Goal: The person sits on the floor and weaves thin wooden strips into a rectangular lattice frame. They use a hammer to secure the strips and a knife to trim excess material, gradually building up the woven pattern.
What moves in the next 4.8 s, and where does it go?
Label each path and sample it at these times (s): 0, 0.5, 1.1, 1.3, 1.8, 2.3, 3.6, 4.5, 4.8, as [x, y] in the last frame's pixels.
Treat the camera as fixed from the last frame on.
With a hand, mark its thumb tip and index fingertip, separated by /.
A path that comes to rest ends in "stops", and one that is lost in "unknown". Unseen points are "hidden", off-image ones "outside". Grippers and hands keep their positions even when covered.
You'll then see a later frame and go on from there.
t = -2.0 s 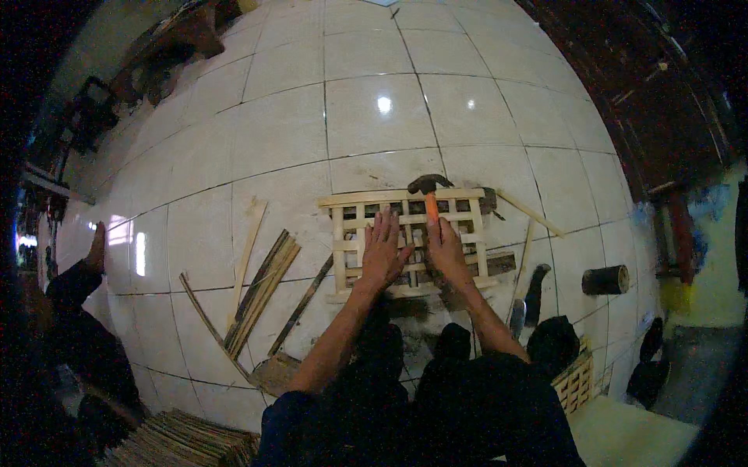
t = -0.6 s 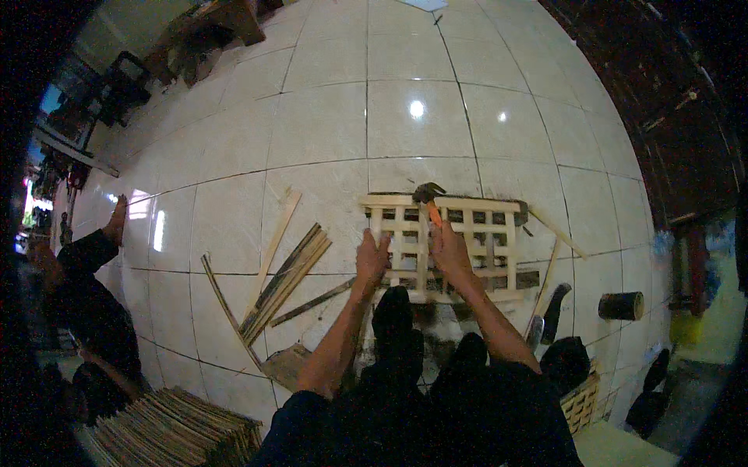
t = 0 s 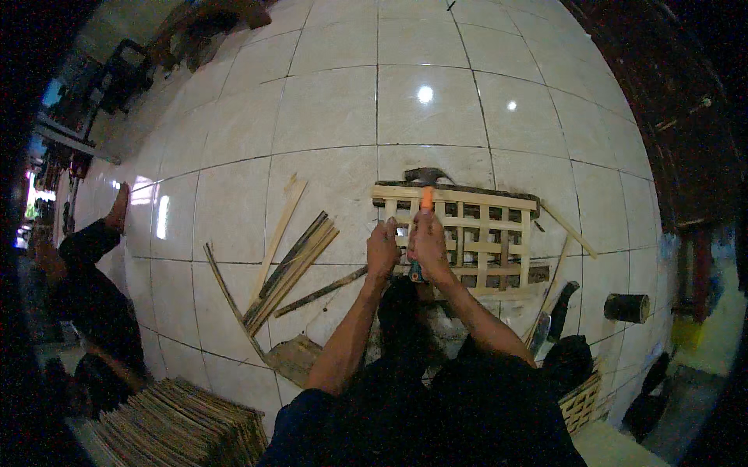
woven bamboo lattice with edge rails: [456, 241] [461, 241] [459, 242] [461, 240] [461, 241] [464, 241] [437, 184] [360, 197] [369, 193]
orange-handled claw hammer: [427, 202] [454, 197] [409, 191] [431, 197] [411, 190] [416, 206] hidden hidden hidden
left hand: [394, 222]/[390, 231] [395, 219]/[395, 230] [395, 223]/[391, 232] [393, 219]/[395, 233] [394, 219]/[390, 228] [394, 216]/[399, 231] [322, 196]/[336, 202] [307, 256]/[303, 199] [312, 257]/[311, 195]
right hand: [424, 209]/[414, 223] [437, 211]/[429, 221] [406, 207]/[412, 205] [419, 210]/[427, 208] [412, 202]/[420, 196] [422, 217]/[427, 212] [545, 243]/[537, 235] [481, 245]/[474, 237] [479, 244]/[474, 234]

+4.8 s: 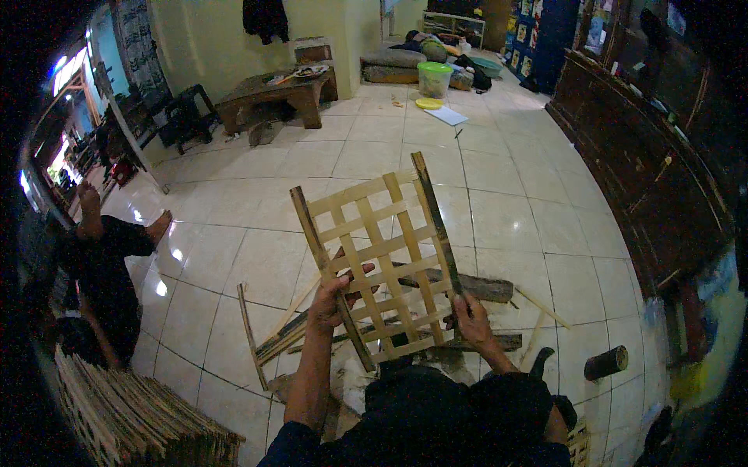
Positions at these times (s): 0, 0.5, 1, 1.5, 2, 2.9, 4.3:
woven bamboo lattice with edge rails: [382, 262] [384, 262] [393, 267] [377, 221] [52, 274] hidden hidden
flat bamboo strip with pale face: [301, 320] [301, 320] [301, 320] [301, 320] [301, 320] [301, 320] [325, 278]
left hand: [345, 279]/[347, 249] [337, 269]/[353, 249] [323, 268]/[353, 261] [342, 284]/[349, 282] unknown
right hand: [456, 299]/[454, 298] [460, 297]/[457, 303] [460, 298]/[456, 307] [448, 262]/[449, 264] [407, 283]/[400, 272] [436, 289]/[436, 285] [488, 375]/[498, 368]

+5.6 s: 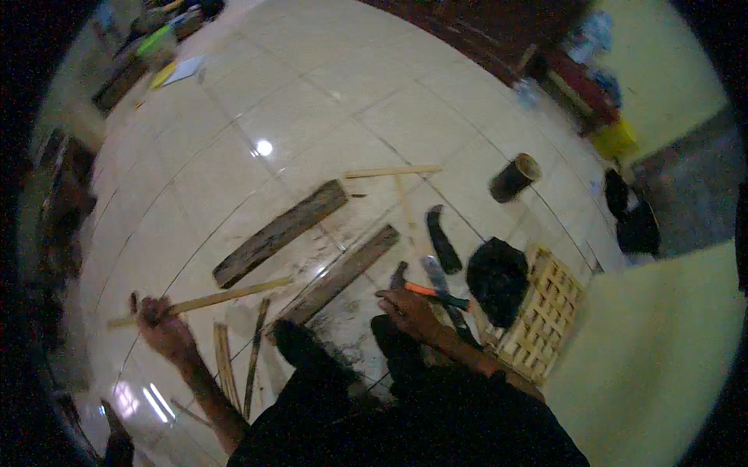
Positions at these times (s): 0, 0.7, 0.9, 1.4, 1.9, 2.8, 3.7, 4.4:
flat bamboo strip with pale face: [201, 302] [208, 285] [209, 285] [225, 272] [273, 264] [295, 267] [291, 263] [301, 250]
long straight machete: [445, 297] [444, 296] [448, 299] [455, 300] [395, 227] [256, 262] [232, 256] [265, 244]
left hand: [148, 307]/[140, 292] [179, 276]/[167, 263] [177, 279]/[169, 264] [209, 261]/[231, 258] [271, 256]/[285, 269] [290, 260]/[298, 270] [286, 257]/[293, 266] [301, 251]/[301, 256]
right hand: [384, 307]/[381, 296] [444, 319]/[452, 302] [460, 323]/[471, 308] [465, 312]/[472, 301] [428, 277]/[414, 264] [334, 286]/[339, 306] [323, 296]/[310, 265] [338, 275]/[334, 271]

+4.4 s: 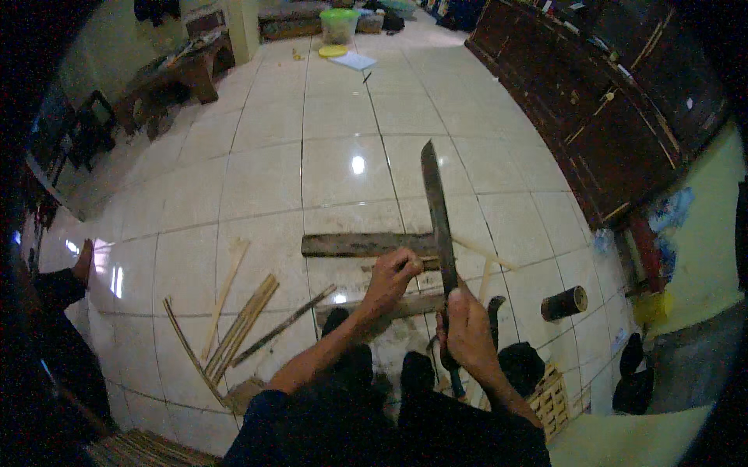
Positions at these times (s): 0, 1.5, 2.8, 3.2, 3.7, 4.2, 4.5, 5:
flat bamboo strip with pale face: [428, 262] [412, 259] [453, 247] [442, 227] [448, 227] stops
dark split bamboo strip: hidden hidden hidden hidden [430, 220] [431, 232] [428, 237] [419, 227]
long straight machete: [442, 239] [421, 224] [449, 250] [428, 232] [438, 229] [406, 256] [406, 259] [394, 266]
left hand: [421, 262]/[412, 267] [359, 228]/[358, 212] [471, 230]/[470, 224] [453, 209]/[449, 198] [444, 205]/[446, 188] [462, 204]/[454, 202] [450, 209]/[439, 210] [430, 208]/[418, 210]
right hand: [455, 290]/[441, 289] [438, 270]/[427, 271] [447, 267]/[455, 241] [423, 243]/[418, 241] [429, 248]/[425, 241] [406, 272]/[413, 253] [402, 278]/[404, 271] [394, 282]/[398, 274]

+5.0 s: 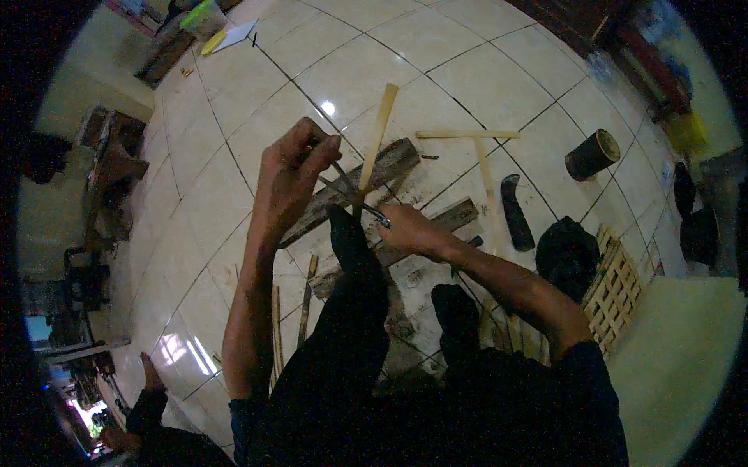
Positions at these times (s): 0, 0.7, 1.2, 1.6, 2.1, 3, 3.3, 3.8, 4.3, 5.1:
flat bamboo strip with pale face: [375, 146] [327, 98] [323, 107] [335, 97] [343, 93] [301, 105] [227, 144] [273, 273] [317, 347] [333, 334]
dark split bamboo strip: [339, 170] [309, 99] [305, 109] [318, 98] [328, 94] [285, 112] [218, 159] [273, 280] [320, 350] [339, 339]
long straight machete: [369, 210] [353, 167] [348, 168] [357, 162] [362, 159] [392, 196] [400, 192] [452, 172] [456, 189] [456, 189]
narrow weathered wooden block: [395, 248] [395, 248] [395, 248] [395, 248] [395, 248] [395, 248] [395, 248] [395, 248] [390, 243] [373, 261]
left hand: [336, 141]/[327, 152] [341, 79]/[334, 89] [333, 79]/[330, 96] [346, 71]/[341, 87] [358, 74]/[351, 85] [295, 68]/[296, 76] [154, 97]/[163, 110] [290, 273]/[276, 262] [343, 322]/[343, 311] [361, 312]/[360, 291]
right hand: [376, 228]/[379, 215] [359, 190]/[366, 185] [358, 185]/[361, 176] [364, 181]/[367, 174] [371, 178]/[372, 169] [403, 212]/[392, 192] [413, 212]/[409, 199] [462, 189]/[472, 167] [420, 249]/[402, 220] [384, 282]/[381, 272]

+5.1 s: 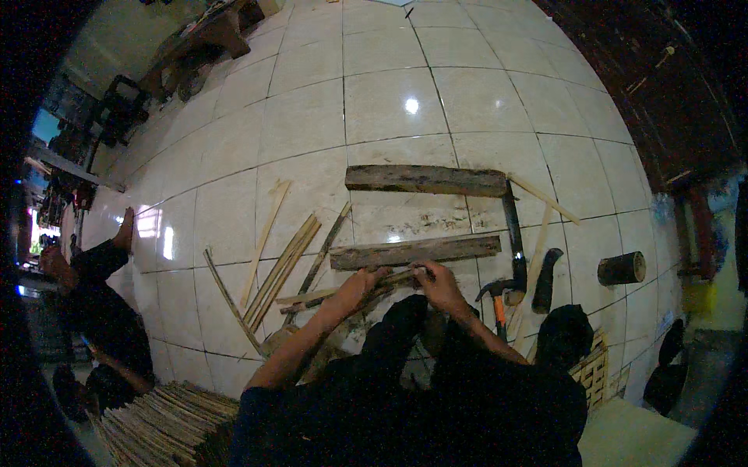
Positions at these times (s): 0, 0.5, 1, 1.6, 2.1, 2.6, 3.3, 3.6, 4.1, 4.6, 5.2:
flat bamboo strip with pale face: [348, 291] [410, 255] [420, 255] [418, 262] [422, 259] [422, 264] [426, 256] stops
narrow weathered wooden block: [415, 251] [415, 251] [423, 257] stops
woven bamboo lattice without rails: [590, 376] [590, 376] [590, 376] [590, 376] [590, 376] [590, 376] [590, 376] [580, 394] [569, 400] [659, 335] [419, 208]
left hand: [381, 286]/[391, 268] [362, 287]/[368, 265] [377, 263]/[386, 243] [380, 259]/[392, 242] [376, 254]/[383, 242] [389, 256]/[391, 242] [381, 254]/[384, 233] [367, 244]/[371, 228] [369, 242]/[375, 227] [336, 226]/[334, 216] [346, 215]/[350, 216]
right hand: [420, 271]/[420, 262] [488, 245]/[485, 243] [497, 246]/[500, 231] [492, 266]/[493, 254] [494, 267]/[497, 259] [493, 260]/[500, 255] [535, 269]/[538, 264] [592, 359]/[594, 359] [567, 394]/[574, 394] [645, 354]/[652, 347] [435, 264]/[415, 256]

